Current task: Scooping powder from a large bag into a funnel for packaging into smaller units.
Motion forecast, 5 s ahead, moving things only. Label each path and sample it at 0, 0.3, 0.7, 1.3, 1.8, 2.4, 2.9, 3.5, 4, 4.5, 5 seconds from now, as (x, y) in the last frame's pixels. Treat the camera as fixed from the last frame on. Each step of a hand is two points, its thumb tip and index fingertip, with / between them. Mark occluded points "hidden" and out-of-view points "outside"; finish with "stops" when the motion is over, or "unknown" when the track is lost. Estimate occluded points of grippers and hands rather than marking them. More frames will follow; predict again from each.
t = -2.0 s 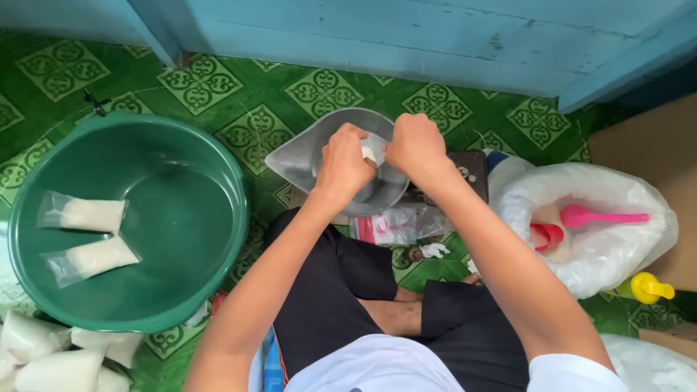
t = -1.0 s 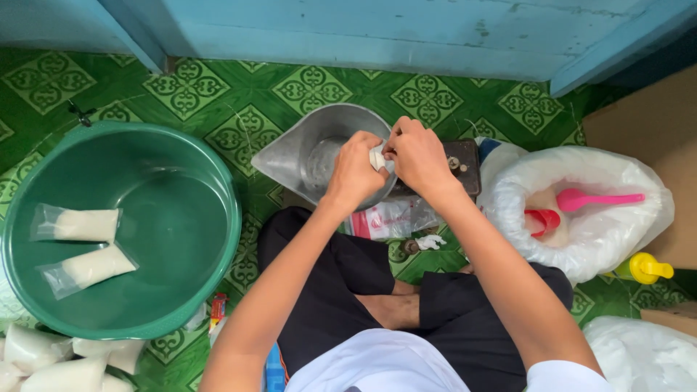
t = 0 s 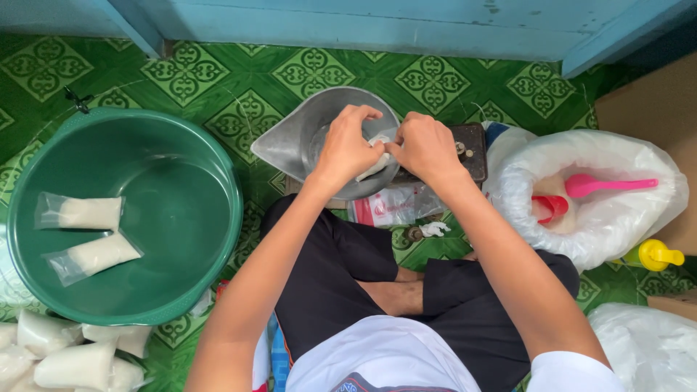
red plastic cup: (550, 208) (550, 208) (550, 208) (550, 208) (550, 208) (553, 204) (574, 192) (590, 198) (583, 204) (600, 199) (601, 200)
left hand: (379, 144)/(378, 119) (371, 139)/(372, 117) (372, 139)/(370, 117) (464, 258)/(469, 247) (463, 292)/(453, 271) (457, 292)/(448, 270) stops
right hand: (393, 146)/(400, 146) (391, 144)/(402, 144) (388, 150)/(400, 150) (517, 179)/(516, 173) (582, 215)/(590, 205) (552, 211)/(562, 207) (563, 201)/(583, 191) (602, 203)/(601, 208) (601, 210)/(591, 212) (604, 210)/(615, 203) (599, 214)/(618, 206)

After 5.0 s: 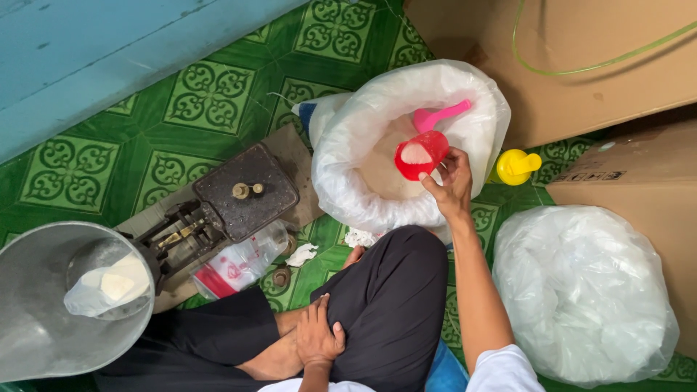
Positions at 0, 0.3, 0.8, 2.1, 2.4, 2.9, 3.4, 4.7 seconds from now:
red plastic cup: (421, 155) (424, 154) (353, 166) (67, 284) (62, 286) stops
right hand: (423, 176)/(443, 150) (427, 170)/(447, 148) (362, 188)/(383, 149) (92, 310)/(81, 259) (88, 312)/(76, 262) (91, 312)/(75, 267) stops

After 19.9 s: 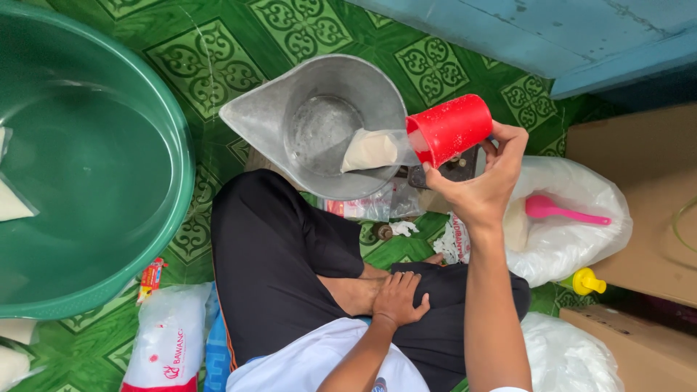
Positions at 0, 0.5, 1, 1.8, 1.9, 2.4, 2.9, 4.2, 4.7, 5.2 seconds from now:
red plastic cup: (449, 131) (446, 131) (434, 132) (441, 131) (446, 131) stops
right hand: (430, 163)/(487, 130) (429, 164)/(485, 131) (417, 166)/(472, 129) (427, 164)/(480, 130) (430, 165)/(483, 132) stops

